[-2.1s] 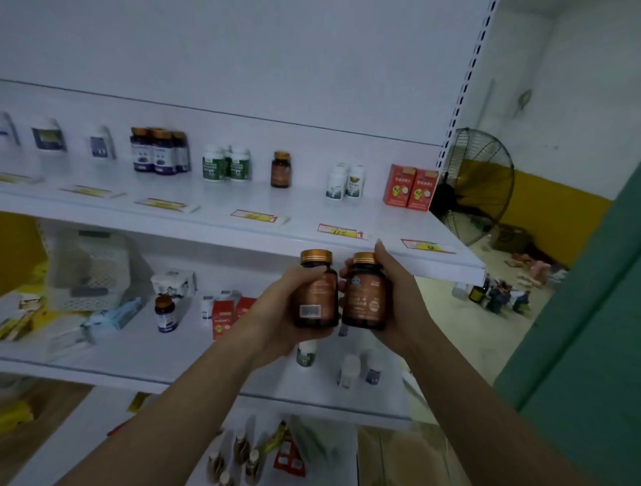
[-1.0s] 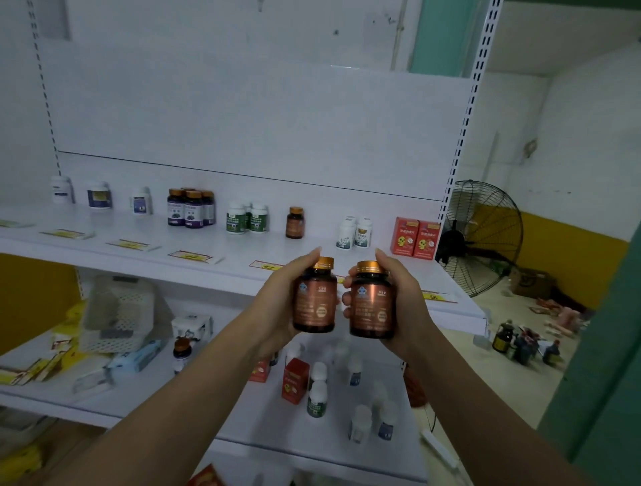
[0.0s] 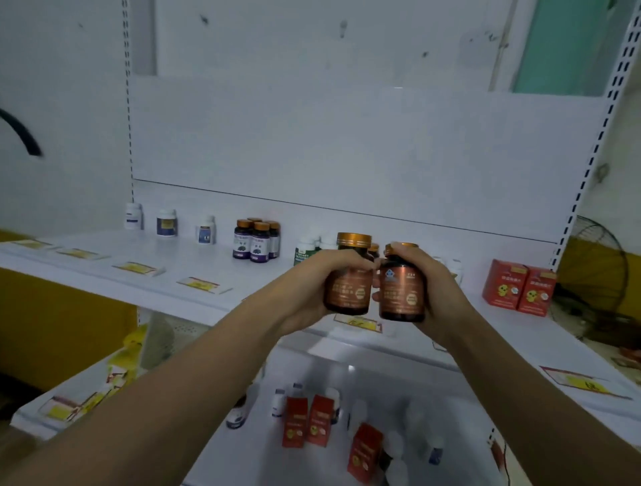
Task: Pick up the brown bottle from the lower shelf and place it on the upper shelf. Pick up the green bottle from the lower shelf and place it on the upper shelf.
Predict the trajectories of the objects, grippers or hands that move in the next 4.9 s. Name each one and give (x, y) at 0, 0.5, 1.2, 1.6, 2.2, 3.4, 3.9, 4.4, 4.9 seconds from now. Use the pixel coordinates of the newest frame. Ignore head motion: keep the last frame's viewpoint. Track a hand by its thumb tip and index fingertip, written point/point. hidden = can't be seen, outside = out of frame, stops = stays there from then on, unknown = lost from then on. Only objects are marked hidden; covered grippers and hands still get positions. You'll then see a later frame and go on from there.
brown bottle with gold cap: (350, 275) (352, 242) (361, 264) (367, 265) stops
brown bottle with gold cap: (403, 284) (382, 247) (386, 263) stops
left hand: (374, 271)/(383, 268) (370, 243)/(377, 240) (372, 270)/(363, 260) (377, 270)/(365, 257) (374, 275)/(369, 265) (355, 405)/(350, 375) outside/(379, 479) outside/(392, 466) (397, 485)/(389, 461)
right hand: (389, 247)/(386, 254) (381, 218)/(376, 225) (382, 251)/(388, 246) (385, 256)/(395, 250) (388, 257)/(401, 246) (416, 402)/(419, 384) outside (416, 460)/(414, 434) (385, 443)/(398, 431)

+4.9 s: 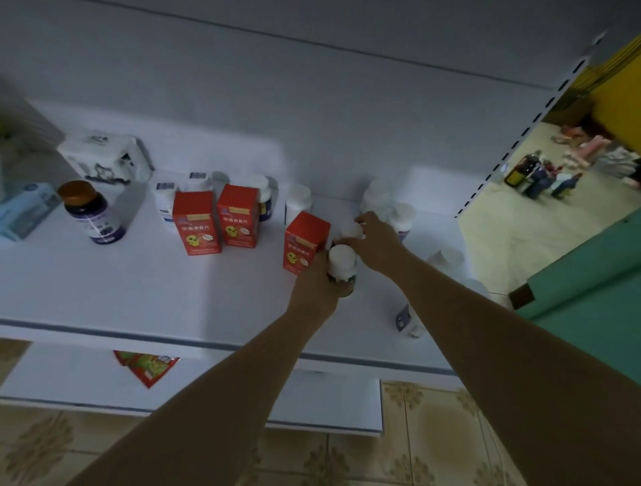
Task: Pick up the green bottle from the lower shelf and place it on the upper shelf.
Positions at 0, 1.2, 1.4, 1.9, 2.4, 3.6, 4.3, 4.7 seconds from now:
green-label bottle with white cap: (342, 269) hidden hidden hidden outside outside outside outside
green-label bottle with white cap: (350, 234) hidden hidden hidden outside outside outside outside

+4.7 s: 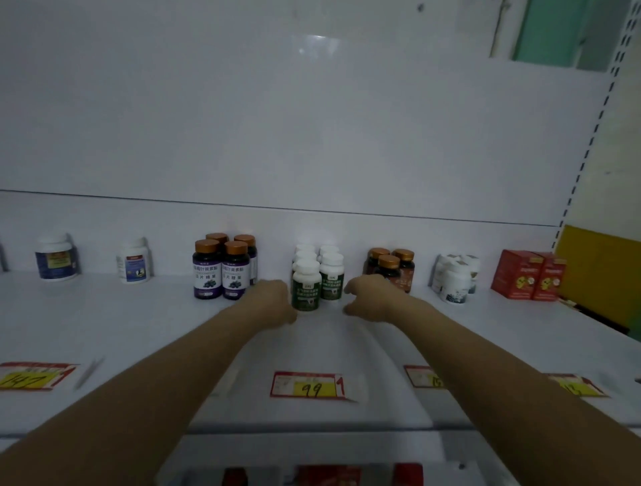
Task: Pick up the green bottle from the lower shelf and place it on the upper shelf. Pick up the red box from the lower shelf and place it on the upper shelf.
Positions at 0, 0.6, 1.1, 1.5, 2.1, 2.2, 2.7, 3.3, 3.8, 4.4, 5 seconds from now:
red box with yellow chick: outside outside outside outside outside outside outside outside (618, 312) (521, 296) (515, 290)
red box with yellow chick: outside outside outside outside outside outside outside outside outside (555, 300) (541, 291)
left hand: (296, 314)/(283, 300) (292, 481)/(294, 418) outside outside/(319, 476) outside outside outside outside outside (575, 287)/(560, 271) (563, 299)/(551, 265)
right hand: (344, 303)/(347, 291) (346, 442)/(343, 406) outside outside/(426, 479) outside outside outside outside outside (594, 288)/(584, 272) (577, 287)/(579, 267)

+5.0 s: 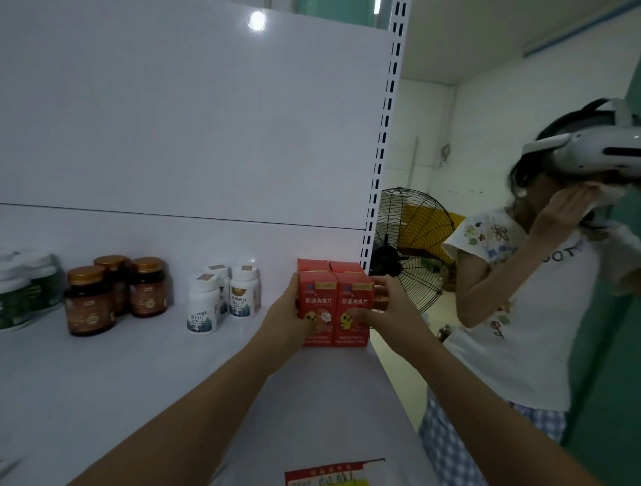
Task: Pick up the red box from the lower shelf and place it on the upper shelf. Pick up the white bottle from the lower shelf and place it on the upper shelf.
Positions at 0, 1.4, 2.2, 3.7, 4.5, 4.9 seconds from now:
left hand: (325, 324)/(322, 278) outside/(42, 423) outside outside unknown
right hand: (345, 308)/(360, 280) (169, 412)/(226, 396) outside outside unknown

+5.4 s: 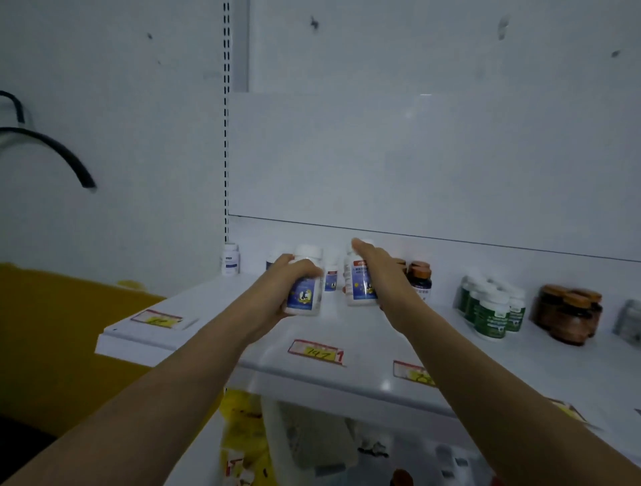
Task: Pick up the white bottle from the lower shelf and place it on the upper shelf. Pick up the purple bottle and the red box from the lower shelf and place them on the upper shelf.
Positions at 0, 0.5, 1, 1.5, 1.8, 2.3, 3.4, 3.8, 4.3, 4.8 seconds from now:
white bottle with blue label: (303, 281) (314, 273) (327, 280) (327, 280) (326, 279) (325, 277) (321, 283) stops
white bottle with blue label: (362, 274) (346, 273) (353, 280) (350, 277) (350, 278) (348, 276) stops
left hand: (323, 271)/(317, 266) (323, 280)/(320, 267) (335, 285)/(326, 271) (331, 288)/(327, 273) (332, 291)/(325, 274) (333, 297)/(320, 274) outside/(493, 449) outside outside outside/(397, 469)
right hand: (352, 235)/(349, 249) (335, 257)/(344, 259) (344, 268)/(354, 265) (336, 275)/(354, 261) (337, 276)/(354, 266) (342, 285)/(354, 279) outside/(532, 452) outside outside outside/(506, 476)

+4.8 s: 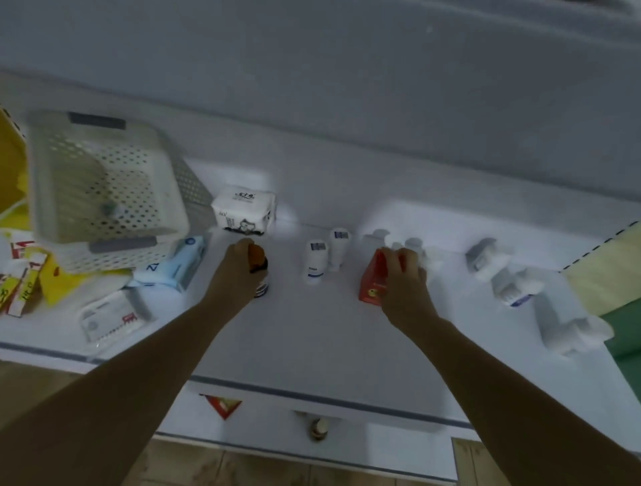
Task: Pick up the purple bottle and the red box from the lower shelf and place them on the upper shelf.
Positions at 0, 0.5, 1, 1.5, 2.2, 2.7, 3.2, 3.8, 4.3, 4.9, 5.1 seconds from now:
purple bottle with orange cap: (257, 272) (260, 330) hidden hidden hidden hidden hidden hidden hidden hidden hidden
red box with yellow chick: (377, 278) (356, 328) hidden hidden hidden outside outside outside hidden hidden hidden
left hand: (264, 269)/(254, 245) (275, 300)/(263, 287) unknown
right hand: (383, 289)/(387, 247) (356, 319)/(376, 293) unknown

